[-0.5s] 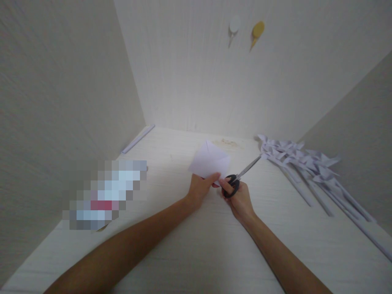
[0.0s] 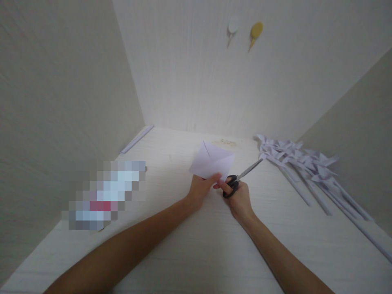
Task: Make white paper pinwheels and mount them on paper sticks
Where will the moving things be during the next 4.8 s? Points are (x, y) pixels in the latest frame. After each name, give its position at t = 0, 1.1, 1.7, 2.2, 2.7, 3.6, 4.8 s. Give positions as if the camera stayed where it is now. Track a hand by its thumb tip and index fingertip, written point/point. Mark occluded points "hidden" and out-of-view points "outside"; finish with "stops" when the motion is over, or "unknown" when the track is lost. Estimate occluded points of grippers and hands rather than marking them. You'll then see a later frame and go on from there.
black-handled scissors: (238, 179) (251, 172) (235, 177) (236, 177) stops
left hand: (222, 174)/(220, 170) (217, 175)/(216, 167) (215, 168)/(213, 166) (218, 169)/(214, 167) (217, 169)/(215, 175) (213, 166)/(210, 164) (218, 170)/(217, 168)
right hand: (218, 181)/(218, 187) (232, 173)/(235, 177) (218, 179)/(216, 189) (218, 180)/(218, 186) (219, 182)/(220, 185) (215, 185)/(217, 180) (218, 180)/(216, 183)

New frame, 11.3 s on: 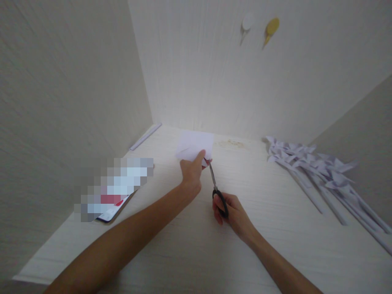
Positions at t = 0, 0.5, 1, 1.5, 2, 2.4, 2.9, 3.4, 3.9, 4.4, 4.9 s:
white paper square: (195, 147) (195, 147) (192, 145) (221, 161) (217, 161) (215, 160) (223, 163) (233, 164) (221, 177) (223, 174) (217, 162)
black-handled scissors: (216, 188) (216, 188) (218, 188) (247, 178) (244, 178) (254, 178) (249, 181) (256, 174) (248, 176) (260, 173) (249, 177)
left hand: (206, 150)/(202, 150) (206, 151)/(201, 150) (203, 149)/(201, 149) (226, 172)/(225, 170) (222, 170)/(218, 163) (221, 169)/(215, 162) (229, 175)/(226, 168) (224, 172)/(229, 171) (220, 186)/(224, 183) (227, 188)/(224, 185) (224, 173)/(218, 178)
right hand: (212, 194)/(215, 208) (212, 194)/(216, 210) (213, 195)/(216, 209) (228, 181)/(232, 186) (225, 185)/(231, 185) (234, 178)/(239, 183) (225, 184)/(232, 185) (234, 180)/(243, 182) (232, 190)/(238, 187) (238, 178)/(246, 180) (229, 182)/(235, 183)

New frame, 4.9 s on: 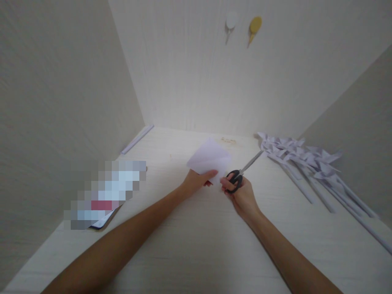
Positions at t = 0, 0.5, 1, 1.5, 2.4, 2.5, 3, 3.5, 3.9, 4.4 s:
white paper square: (209, 160) (208, 162) (209, 162) (209, 163) (212, 166) (211, 166) (213, 165) (191, 147) (191, 141) (191, 141)
black-handled scissors: (241, 173) (237, 173) (239, 173) (238, 174) (238, 175) (238, 174) (240, 175) (228, 173) (215, 187) (215, 187)
left hand: (216, 171)/(212, 176) (216, 173)/(211, 177) (218, 172)/(212, 180) (216, 172)/(211, 179) (218, 174)/(215, 179) (218, 174)/(215, 179) (219, 174)/(217, 178) (202, 156)/(198, 153) (203, 151)/(203, 150) (202, 152)/(201, 149)
right hand: (221, 179)/(228, 180) (219, 182)/(225, 182) (221, 182)/(228, 180) (218, 186)/(225, 182) (219, 181)/(226, 181) (219, 180)/(226, 181) (220, 180)/(227, 183) (223, 178)/(216, 188) (211, 191)/(218, 211) (210, 191)/(218, 210)

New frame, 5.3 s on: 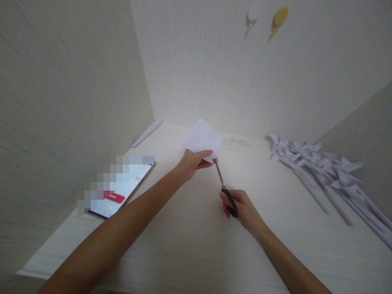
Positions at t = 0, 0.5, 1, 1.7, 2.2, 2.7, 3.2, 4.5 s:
white paper square: (202, 140) (203, 139) (203, 139) (202, 139) (201, 139) (201, 140) (200, 141) (214, 161)
black-handled scissors: (224, 188) (224, 188) (224, 188) (223, 187) (224, 188) (223, 188) (223, 188) (243, 175)
left hand: (213, 152)/(213, 148) (213, 152)/(213, 148) (213, 152)/(212, 148) (212, 152)/(212, 148) (214, 150)/(211, 143) (214, 151)/(209, 143) (214, 152)/(210, 144) (225, 170)/(222, 167)
right hand: (219, 193)/(227, 213) (218, 193)/(227, 211) (219, 193)/(226, 211) (219, 192)/(227, 211) (220, 192)/(224, 214) (219, 193)/(224, 214) (219, 193)/(224, 213) (228, 180)/(226, 180)

